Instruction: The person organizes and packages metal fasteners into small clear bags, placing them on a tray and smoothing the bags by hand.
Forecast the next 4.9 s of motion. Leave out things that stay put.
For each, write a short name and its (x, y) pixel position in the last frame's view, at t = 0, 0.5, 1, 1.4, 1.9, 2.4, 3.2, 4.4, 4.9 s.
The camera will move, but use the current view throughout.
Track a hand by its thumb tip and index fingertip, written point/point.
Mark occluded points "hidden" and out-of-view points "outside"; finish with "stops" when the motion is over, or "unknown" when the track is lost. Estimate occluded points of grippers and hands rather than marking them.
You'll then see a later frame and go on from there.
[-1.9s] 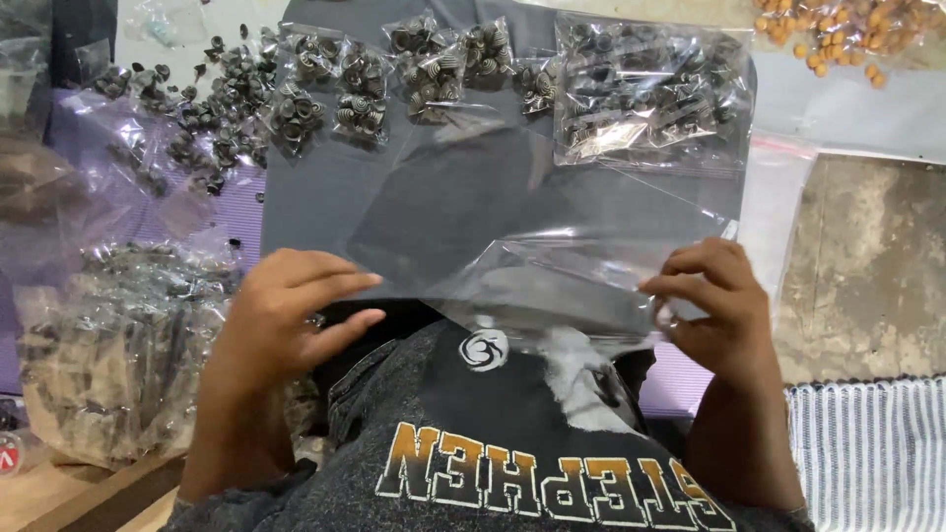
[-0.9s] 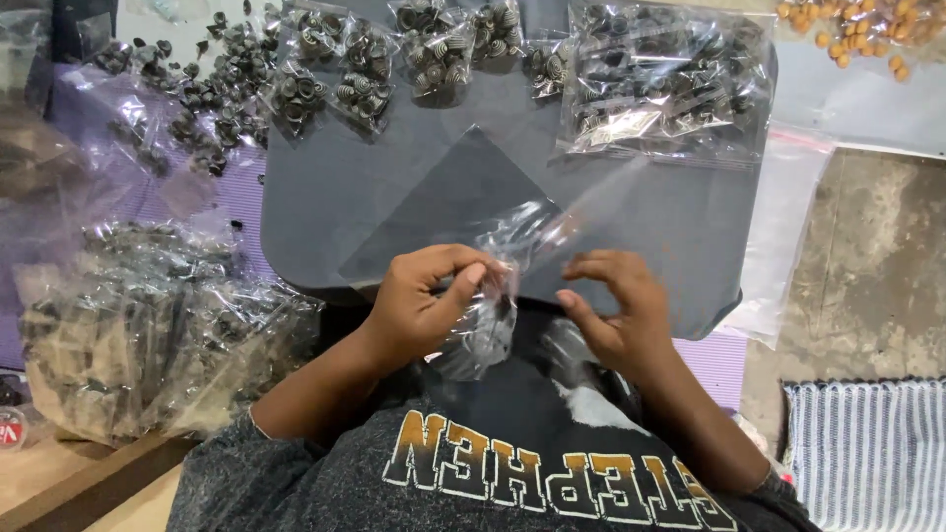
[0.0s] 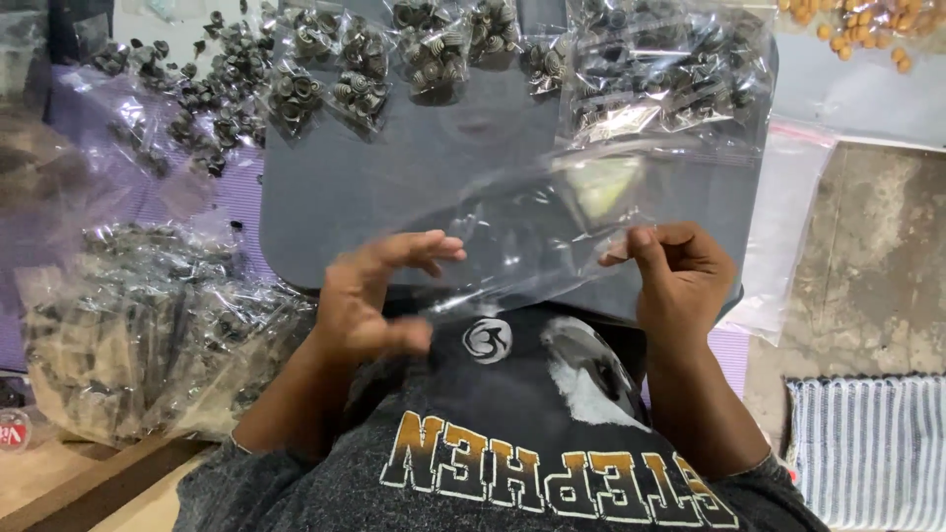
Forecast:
large clear plastic bag: (540, 236) (507, 232) (519, 242) (500, 267) (494, 258) (454, 218) (479, 208) (487, 208) (515, 226)
left hand: (422, 351)/(443, 238) (433, 241)/(426, 240) (504, 316)/(476, 308) (498, 349)/(497, 358) (477, 281)/(464, 309) (559, 352)/(530, 351) (576, 315)/(560, 311) (420, 234)/(365, 177) (494, 288)/(481, 237)
right hand: (633, 228)/(638, 242) (627, 252)/(690, 216) (548, 332)/(570, 314) (530, 370)/(536, 375) (548, 372)/(563, 375) (605, 314)/(568, 297) (583, 272)/(526, 241) (595, 274)/(560, 214) (575, 352)/(561, 260)

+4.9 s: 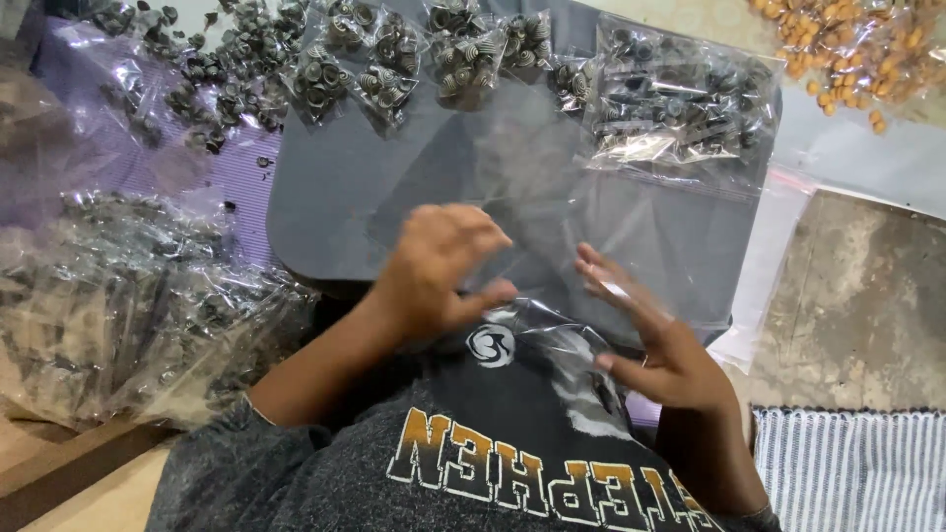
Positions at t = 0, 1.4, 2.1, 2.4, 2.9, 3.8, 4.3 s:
large clear plastic bag: (540, 236) (434, 228) (411, 226) (407, 229) (406, 235) (415, 233) (490, 248)
small clear packet of metal fasteners: (572, 83) (572, 83) (554, 91) (531, 133) (515, 149) (601, 203) hidden
left hand: (514, 295)/(504, 244) (572, 275)/(525, 258) (537, 310)/(492, 287) (536, 315)/(492, 289) (544, 312)/(495, 292) (553, 278)/(510, 266) (669, 304)/(627, 278)
right hand: (587, 364)/(582, 273) (522, 317)/(508, 292) (554, 108)/(564, 68) (532, 150)/(529, 113) (528, 140)/(560, 119) (585, 202)/(608, 173) (573, 257)/(589, 264)

